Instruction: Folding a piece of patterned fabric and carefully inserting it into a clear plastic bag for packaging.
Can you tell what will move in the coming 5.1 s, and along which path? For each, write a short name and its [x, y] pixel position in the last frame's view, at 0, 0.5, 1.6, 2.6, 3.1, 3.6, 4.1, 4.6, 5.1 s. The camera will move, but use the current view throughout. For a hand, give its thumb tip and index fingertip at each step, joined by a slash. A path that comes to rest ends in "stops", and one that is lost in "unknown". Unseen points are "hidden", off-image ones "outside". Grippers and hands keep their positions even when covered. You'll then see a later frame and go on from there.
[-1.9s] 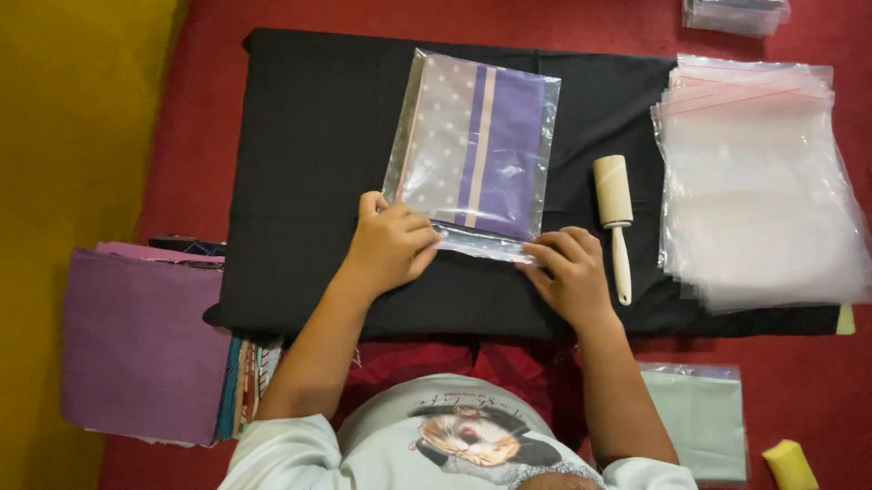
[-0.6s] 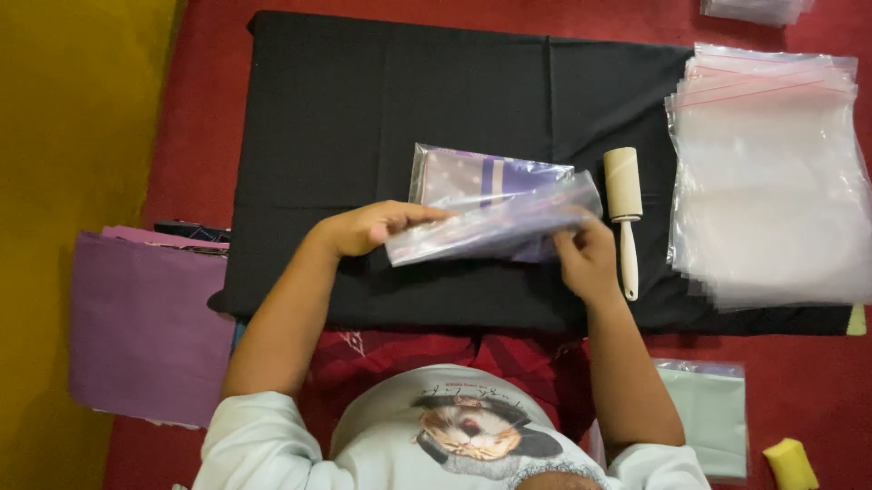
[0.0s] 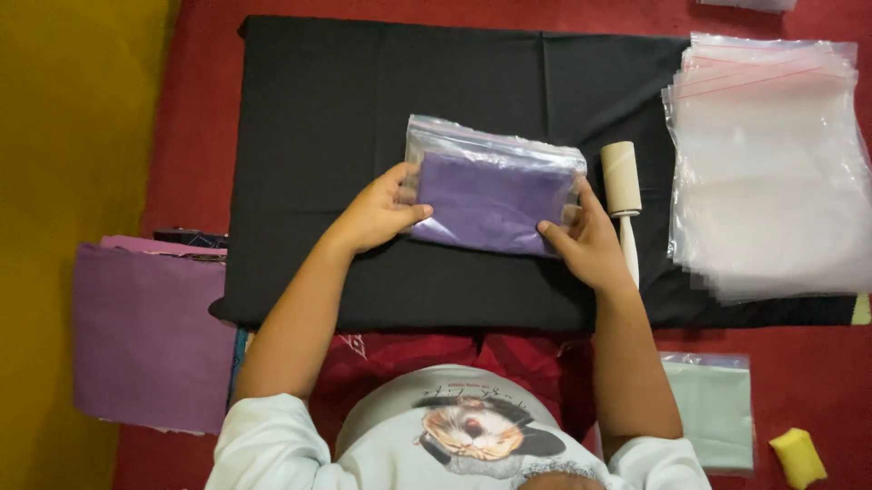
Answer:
left hand: [432, 214]/[432, 175] [429, 196]/[397, 133] [423, 193]/[414, 146] [458, 222]/[469, 183] [459, 223]/[469, 185] [467, 208]/[475, 170] stops
right hand: [545, 228]/[579, 175] [555, 216]/[619, 165] [554, 199]/[574, 178] [465, 233]/[475, 178] [466, 229]/[474, 180] [474, 208]/[484, 163] [478, 203]/[483, 160] [457, 220]/[464, 173] [485, 210]/[507, 161]

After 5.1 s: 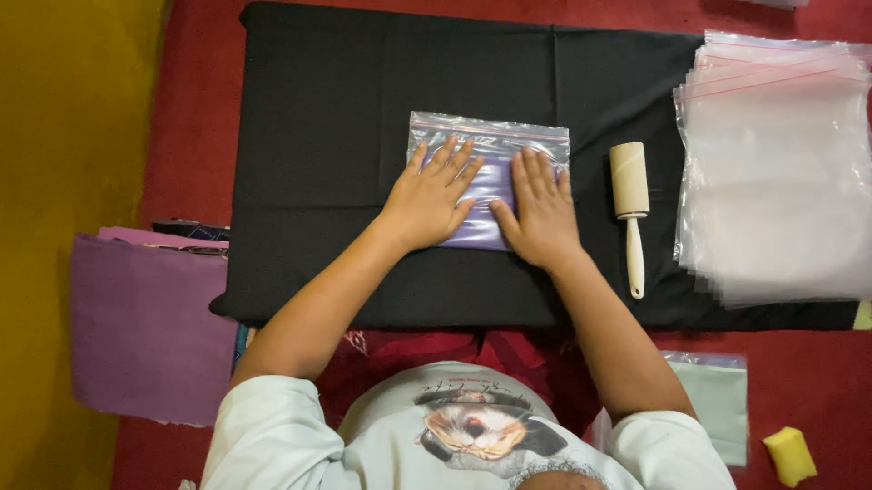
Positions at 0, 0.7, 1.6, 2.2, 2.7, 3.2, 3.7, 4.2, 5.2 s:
left hand: [472, 205]/[480, 161] [544, 225]/[545, 175] [458, 208]/[452, 161] [447, 210]/[448, 164] [456, 208]/[450, 162] [456, 209]/[449, 163] [496, 137]/[466, 103] [438, 144]/[421, 114] [465, 224]/[462, 165]
right hand: [490, 205]/[514, 156] [507, 209]/[521, 157] [501, 202]/[522, 157] [451, 187]/[470, 131] [534, 168]/[567, 122] [557, 162]/[587, 125] [549, 164]/[579, 124] [548, 164]/[575, 123] [451, 195]/[460, 142]

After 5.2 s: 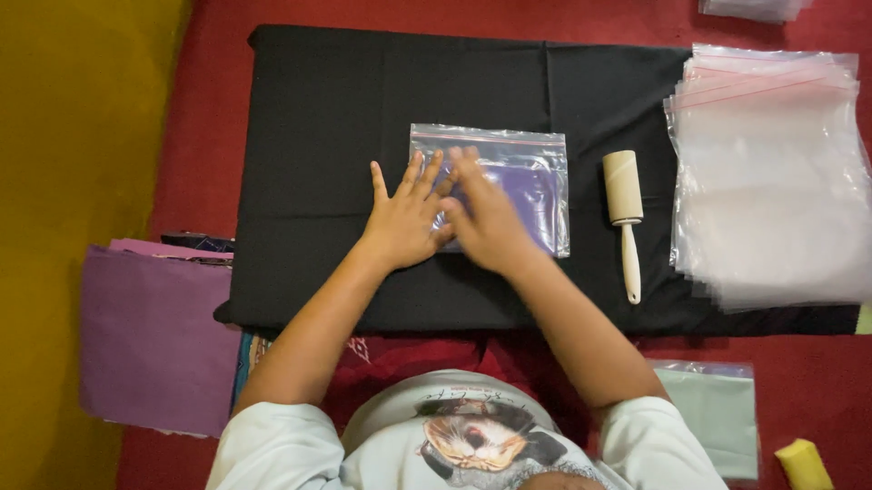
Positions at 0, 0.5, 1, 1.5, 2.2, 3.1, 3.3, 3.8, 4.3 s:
clear zip bag with purple patterned fabric: [489, 191] [490, 190] [488, 191] [489, 192] [493, 182] [482, 198] [478, 203] stops
left hand: [460, 232]/[456, 175] [462, 231]/[457, 174] [466, 231]/[457, 174] [464, 229]/[457, 174] [457, 220]/[451, 165] [440, 204]/[438, 170] [445, 215]/[443, 195] [450, 194]/[450, 183] [533, 178]/[549, 163]
right hand: [444, 203]/[453, 151] [457, 210]/[481, 159] [500, 194]/[540, 151] [547, 195]/[589, 155] [560, 164]/[600, 124] [468, 271]/[460, 269] [466, 275]/[461, 274] [451, 265]/[456, 239] [453, 273]/[453, 235]

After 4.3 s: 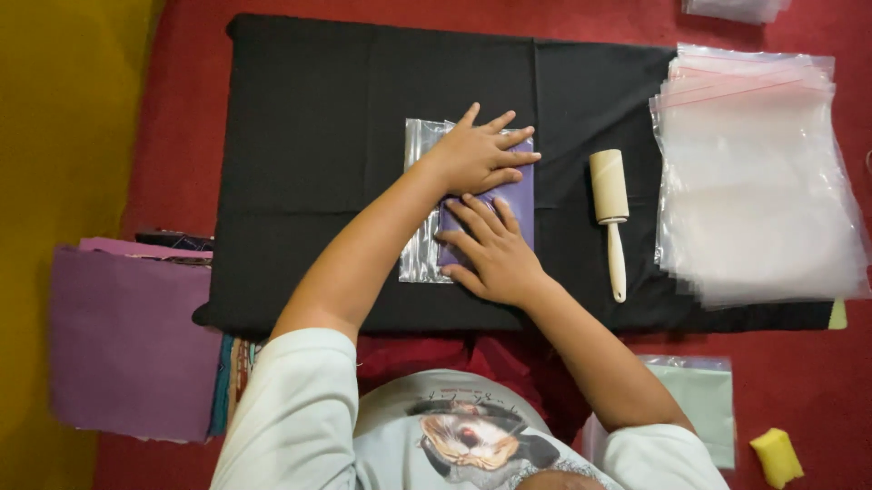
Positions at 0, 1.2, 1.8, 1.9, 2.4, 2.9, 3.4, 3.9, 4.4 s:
left hand: [520, 175]/[535, 160] [521, 180]/[543, 150] [524, 179]/[543, 152] [525, 180]/[543, 153] [535, 214]/[553, 208] [528, 161]/[535, 144] [527, 126]/[517, 96] [515, 185]/[536, 171] [516, 191]/[539, 170]
right hand: [441, 272]/[440, 233] [480, 232]/[463, 209] [457, 286]/[442, 274] [457, 282]/[442, 273] [448, 285]/[437, 269] [447, 294]/[440, 267] stops

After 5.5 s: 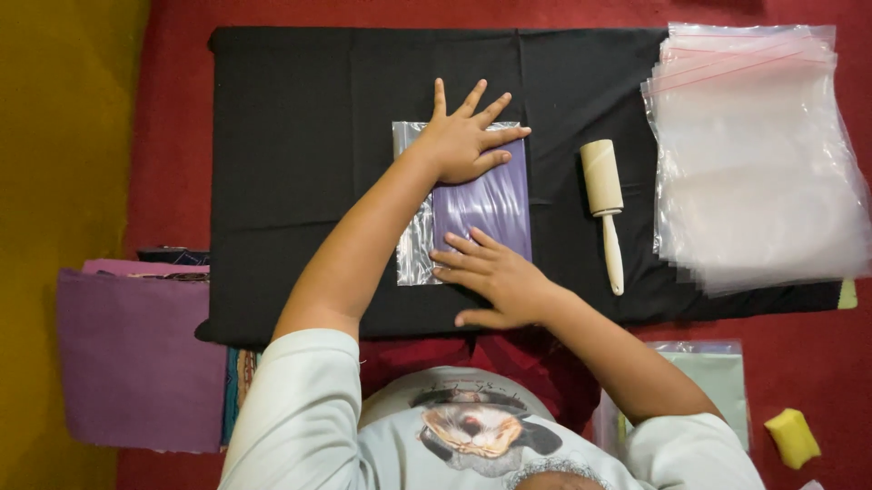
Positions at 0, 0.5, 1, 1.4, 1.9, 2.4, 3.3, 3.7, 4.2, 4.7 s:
left hand: [512, 153]/[529, 130] [513, 162]/[529, 128] [513, 161]/[522, 120] [522, 114]/[506, 115] [525, 118]/[513, 115] [523, 114]/[507, 110] [525, 108]/[513, 110] [500, 83]/[503, 73] [414, 134]/[398, 123] [411, 153]/[395, 89]
right hand: [455, 322]/[435, 275] [462, 231]/[479, 175] [470, 282]/[472, 222] [470, 282]/[472, 224] [468, 281]/[471, 222] [469, 279]/[471, 221] [469, 279]/[469, 224] [469, 280]/[470, 223] [469, 270]/[471, 221] [428, 190]/[436, 138]

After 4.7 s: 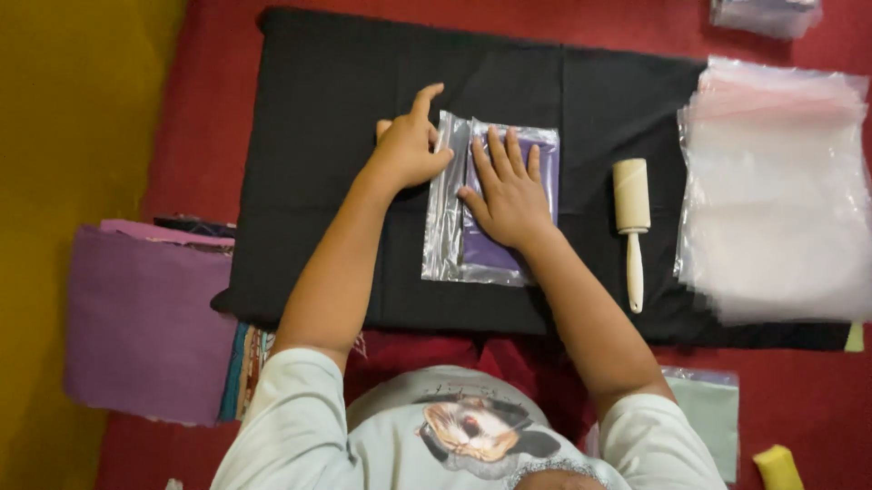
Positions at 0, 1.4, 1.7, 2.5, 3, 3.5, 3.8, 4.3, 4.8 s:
left hand: [448, 155]/[440, 91] [445, 143]/[434, 77] [443, 144]/[437, 80] [444, 136]/[433, 84] [439, 122]/[434, 75] [448, 119]/[429, 70] [446, 120]/[431, 74] [449, 116]/[435, 71] [452, 175]/[441, 112]

